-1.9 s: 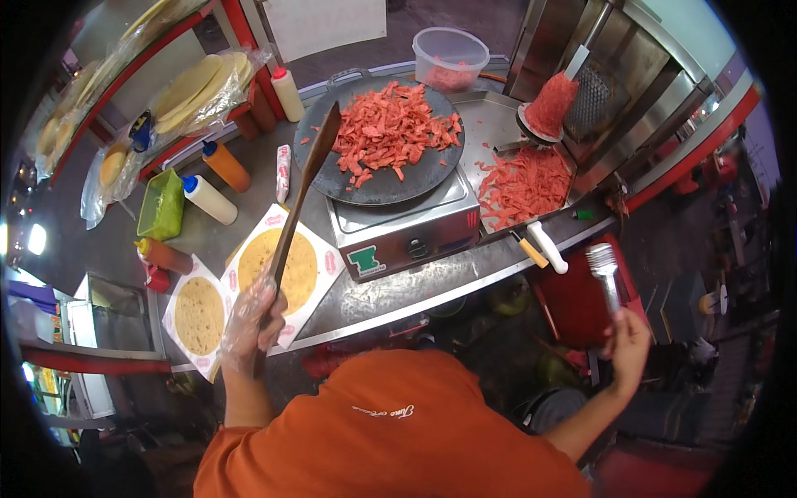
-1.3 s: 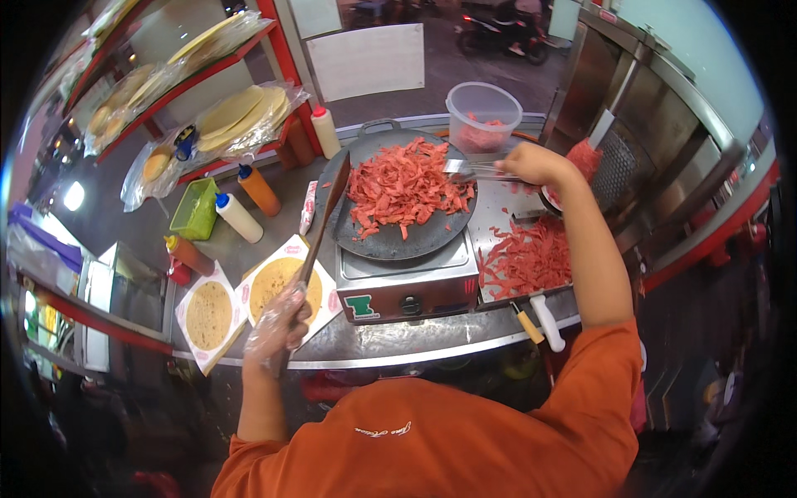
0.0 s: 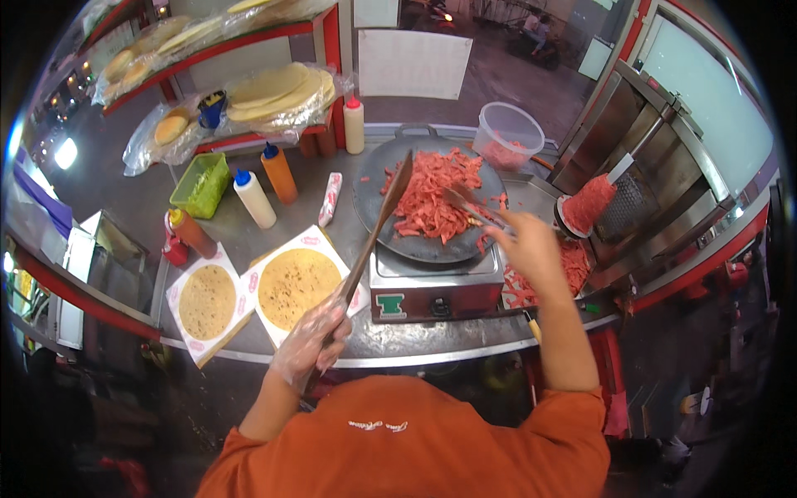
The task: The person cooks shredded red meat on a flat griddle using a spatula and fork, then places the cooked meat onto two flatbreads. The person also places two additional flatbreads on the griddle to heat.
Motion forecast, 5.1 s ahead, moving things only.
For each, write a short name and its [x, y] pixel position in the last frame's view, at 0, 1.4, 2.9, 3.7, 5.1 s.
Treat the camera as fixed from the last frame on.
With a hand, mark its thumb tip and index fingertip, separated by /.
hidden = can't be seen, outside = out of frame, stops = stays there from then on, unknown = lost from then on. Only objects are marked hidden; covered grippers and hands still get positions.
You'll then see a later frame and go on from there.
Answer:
long wooden spatula: [365, 255] [385, 262] [371, 255] [387, 268] [324, 215]
metal tongs: [479, 212] [499, 224] [455, 214] [543, 262] hidden
left hand: [343, 306]/[352, 290] [375, 329]/[362, 304] [352, 304]/[358, 291] [367, 313]/[366, 277] [302, 248]/[297, 222]
right hand: [489, 230]/[497, 213] [504, 233]/[509, 224] [467, 232]/[470, 223] [545, 277]/[558, 267] [426, 297]/[435, 296]

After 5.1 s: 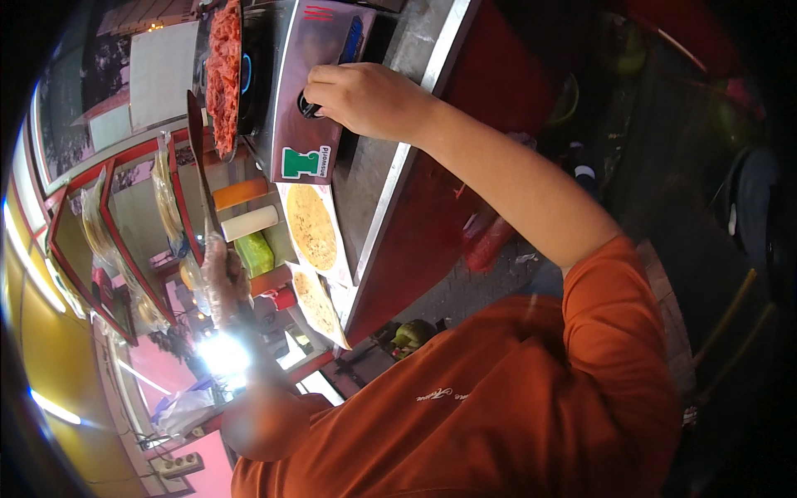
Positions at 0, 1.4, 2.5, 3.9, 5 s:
long wooden spatula: [209, 205] [249, 161] [259, 155] [221, 129] [205, 166]
left hand: [218, 240]/[219, 225] [262, 203]/[251, 171] [276, 223]/[268, 192] [231, 163]/[228, 145] [200, 181]/[216, 163]
right hand: [324, 110]/[321, 100] [349, 59]/[366, 63] [374, 67]/[377, 80] outside outside

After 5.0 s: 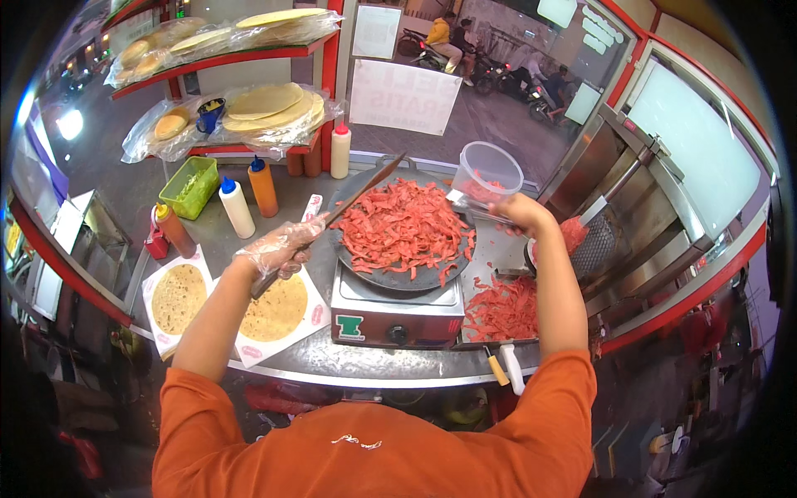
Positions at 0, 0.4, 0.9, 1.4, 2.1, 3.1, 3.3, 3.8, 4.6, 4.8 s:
long wooden spatula: [331, 218] [301, 219] [351, 266] [345, 261] [295, 265] [316, 281] [346, 260] [317, 278] [353, 294] [329, 272]
metal tongs: [481, 209] [448, 172] [442, 214] [439, 196] [466, 205] [490, 217] [431, 201] [500, 239] [448, 235] [449, 202]
left hand: [324, 227]/[327, 216] [283, 234]/[296, 225] [337, 283]/[344, 274] [315, 303]/[329, 288] [271, 301]/[286, 287] [307, 310]/[313, 302] [338, 280]/[345, 266] [304, 312]/[311, 297] [340, 326]/[344, 306] [311, 301]/[319, 284]
right hand: [488, 207]/[491, 221] [466, 183]/[469, 171] [453, 212]/[460, 227] [460, 194]/[462, 193] [477, 215]/[479, 210] [489, 213]/[491, 223] [448, 199]/[455, 207] [505, 245]/[517, 249] [470, 232]/[477, 248] [460, 218]/[467, 220]

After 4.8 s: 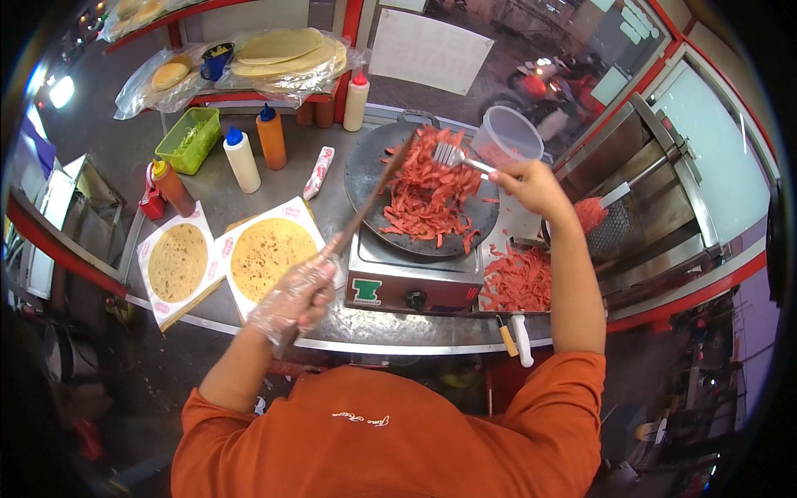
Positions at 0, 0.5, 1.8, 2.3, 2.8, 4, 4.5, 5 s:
long wooden spatula: [350, 233] [362, 248] [334, 238] [337, 237] [344, 237] [393, 243] [368, 245] [361, 256]
metal tongs: [473, 166] [450, 193] [473, 197] [450, 178] [465, 181] [490, 208] [469, 218] [469, 264]
left hand: [332, 265]/[336, 246] [347, 281]/[355, 263] [313, 275]/[321, 262] [313, 266]/[326, 263] [321, 264]/[330, 256] [378, 268]/[381, 254] [349, 293]/[344, 279] [355, 289]/[351, 257]
right hand: [485, 183]/[490, 185] [472, 199]/[475, 210] [463, 205]/[471, 202] [455, 204]/[468, 198] [468, 194]/[473, 193] [483, 222]/[488, 216] [477, 232]/[481, 222] [467, 294]/[460, 279]

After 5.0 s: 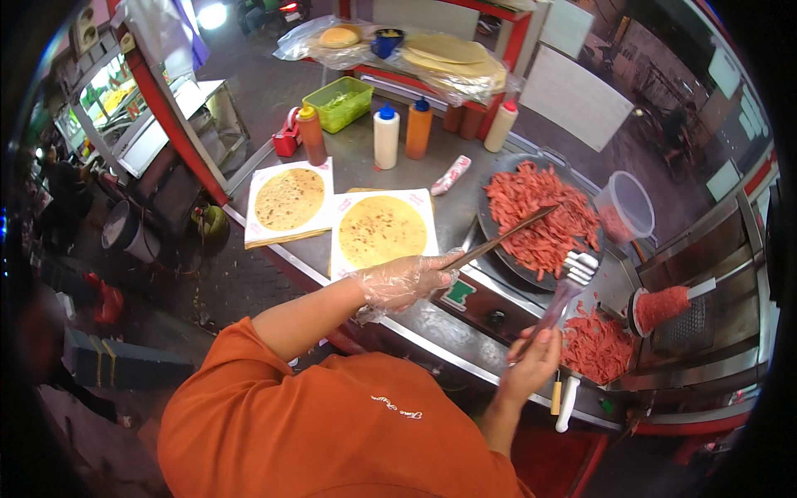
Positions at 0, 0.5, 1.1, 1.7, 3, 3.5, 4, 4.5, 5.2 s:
long wooden spatula: [471, 255] [332, 241] [300, 183] [452, 221] [476, 226] [484, 208] [462, 203] [483, 233] [454, 194]
metal tongs: [558, 303] [386, 188] [435, 178] [594, 281] [572, 335] [617, 278] [593, 210] [586, 246] [607, 227]
left hand: [454, 281]/[460, 255] [269, 271]/[306, 253] [237, 215]/[272, 211] [412, 237]/[432, 223] [426, 237]/[442, 217] [451, 214]/[457, 203] [424, 224]/[432, 225] [451, 256]/[454, 245] [439, 203]/[443, 198]
right hand: [546, 330]/[545, 315] [391, 200]/[402, 187] [434, 203]/[449, 193] [591, 304]/[600, 298] [558, 359]/[563, 346] [619, 304]/[616, 299] [604, 228]/[609, 225] [586, 261]/[592, 255] [600, 243]/[608, 232]

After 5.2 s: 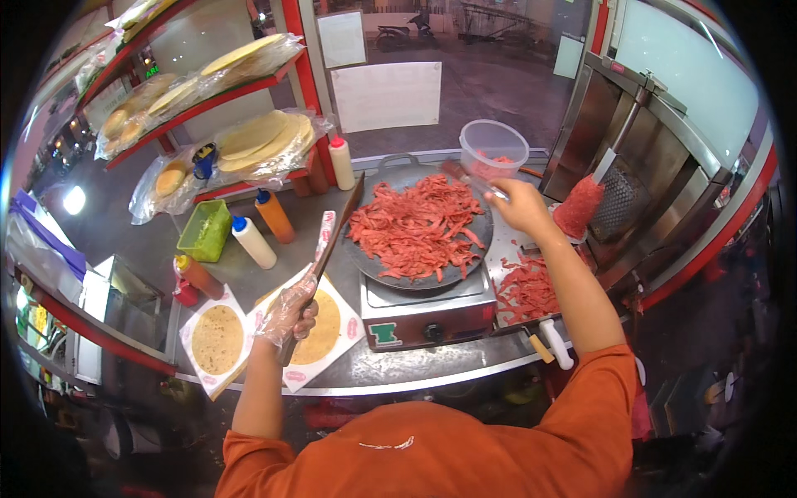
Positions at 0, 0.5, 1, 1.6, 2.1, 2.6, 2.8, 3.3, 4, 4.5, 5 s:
long wooden spatula: [324, 261] [352, 252] [349, 262] [370, 282] [357, 305] [336, 301] [356, 307] [381, 307] [375, 292] [357, 308] [350, 296]
metal tongs: [479, 184] [451, 202] [436, 178] [435, 193] [490, 222] [464, 191] [431, 251] [437, 223] [436, 212] [431, 244] [461, 219]
left hand: [314, 279]/[319, 268] [340, 283]/[336, 266] [335, 285]/[338, 276] [364, 312]/[363, 297] [354, 345]/[353, 327] [323, 347]/[323, 327] [341, 351]/[349, 334] [371, 340]/[373, 324] [366, 322]/[369, 306] [345, 341]/[352, 324] [338, 334]/[341, 316]
right hand: [481, 202]/[484, 187] [474, 207]/[475, 196] [456, 191]/[462, 179] [452, 196]/[466, 202] [497, 220]/[512, 232] [486, 224]/[487, 206] [461, 262]/[461, 245] [455, 220]/[472, 236] [453, 212]/[465, 223] [449, 257]/[452, 241] [461, 230]/[471, 226]

